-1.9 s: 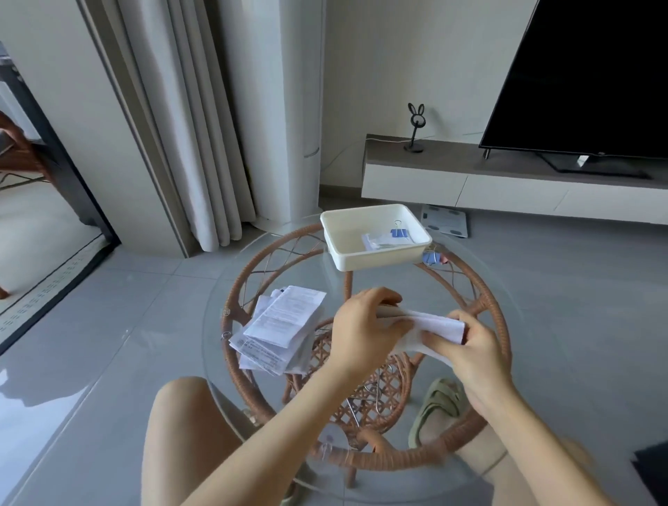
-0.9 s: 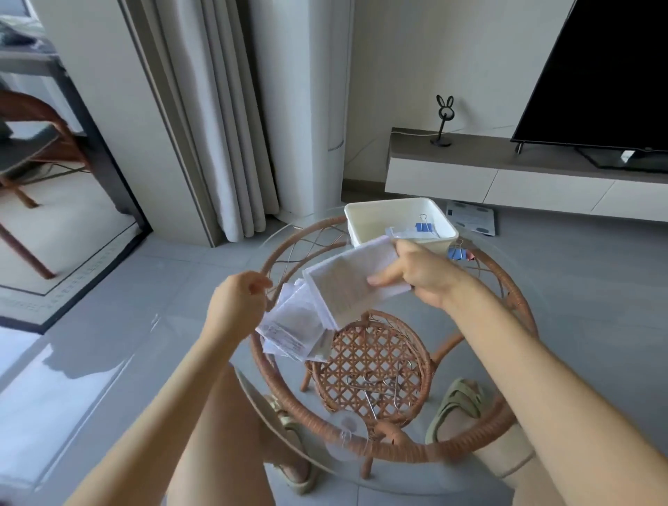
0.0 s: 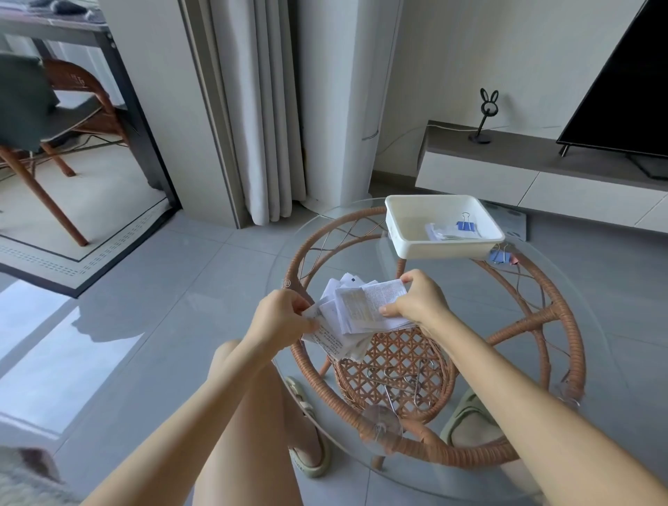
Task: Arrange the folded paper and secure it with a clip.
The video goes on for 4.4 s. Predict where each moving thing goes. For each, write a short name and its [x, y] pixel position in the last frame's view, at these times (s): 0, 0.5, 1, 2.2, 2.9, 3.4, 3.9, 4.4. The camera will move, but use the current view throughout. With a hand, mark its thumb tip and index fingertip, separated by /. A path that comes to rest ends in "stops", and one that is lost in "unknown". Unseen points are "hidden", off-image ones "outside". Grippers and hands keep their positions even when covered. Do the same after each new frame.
stack of folded white papers: [372, 307] [448, 266] [403, 260] [374, 348] [407, 336] [410, 337] [418, 333] [420, 329]
loose pile of folded printed papers: [332, 326] [350, 262] [349, 304] hidden hidden hidden hidden hidden
left hand: [313, 322]/[312, 317] [314, 253]/[315, 258] [361, 338]/[345, 350] [356, 344]/[351, 299] [391, 350]/[376, 289] [401, 302]/[387, 292] [421, 313]/[393, 284] [402, 298]/[393, 285]
right hand: [377, 310]/[396, 282] [478, 284]/[456, 273] [423, 263]/[415, 254] [377, 350]/[391, 314] [409, 361]/[438, 303] [407, 367]/[428, 318] [411, 350]/[440, 318] [455, 314]/[449, 316]

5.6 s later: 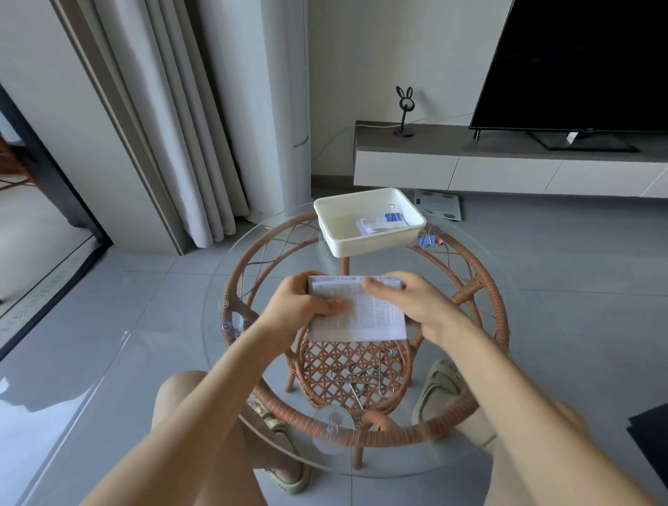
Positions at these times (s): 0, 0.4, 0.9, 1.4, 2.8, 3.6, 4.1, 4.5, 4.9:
stack of folded white papers: [357, 309] [392, 314] [397, 269] [395, 280] [370, 292] [361, 314] [374, 316] [376, 314] [379, 322]
blue binder clip: [427, 240] [427, 240] [427, 240] [427, 240] [417, 276] [380, 274] [380, 281] [384, 283] [385, 290]
left hand: [342, 307]/[337, 290] [372, 319]/[380, 304] [407, 272]/[404, 263] [385, 268]/[378, 253] [369, 264]/[367, 266] [359, 278]/[360, 279] [371, 282]/[362, 288] [375, 276]/[373, 278] [375, 290]/[368, 291]
right hand: [361, 275]/[375, 292] [396, 296]/[401, 290] [396, 269]/[391, 268] [409, 273]/[405, 275] [412, 262]/[417, 268] [383, 276]/[390, 256] [383, 279]/[405, 271] stops

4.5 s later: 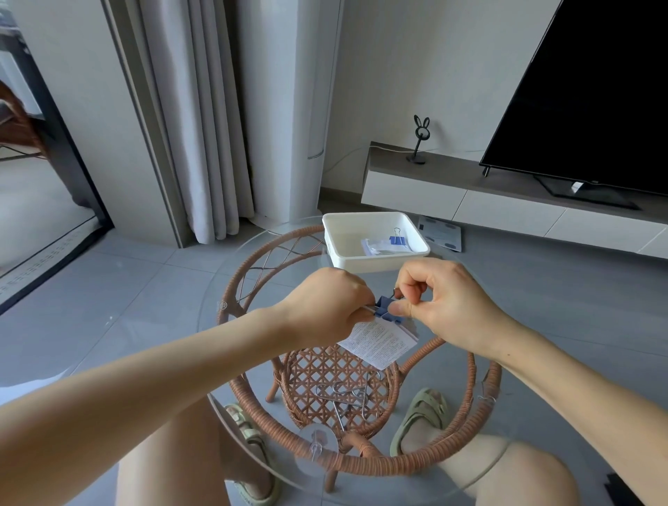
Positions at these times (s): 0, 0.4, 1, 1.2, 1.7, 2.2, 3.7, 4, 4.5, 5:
stack of folded white papers: [376, 339] [377, 347] [383, 389] [388, 403] [389, 445] [380, 326] [389, 318] [391, 273] [367, 231] [361, 257]
blue binder clip: [388, 310] [388, 317] [405, 352] [409, 364] [411, 396] [419, 319] [416, 323] [419, 270] [376, 216] [356, 239]
left hand: [380, 301]/[376, 302] [377, 315]/[370, 314] [394, 348]/[389, 344] [397, 361]/[392, 361] [394, 397]/[388, 407] [364, 309]/[368, 307] [395, 331]/[390, 319] [374, 262]/[378, 269] [336, 244]/[336, 242] [323, 246]/[326, 235]
right hand: [386, 305]/[415, 303] [386, 308]/[417, 302] [393, 337]/[417, 314] [399, 347]/[421, 319] [399, 377]/[401, 368] [412, 301]/[402, 316] [423, 313]/[405, 339] [417, 270]/[411, 272] [375, 211]/[369, 213] [351, 239]/[343, 243]

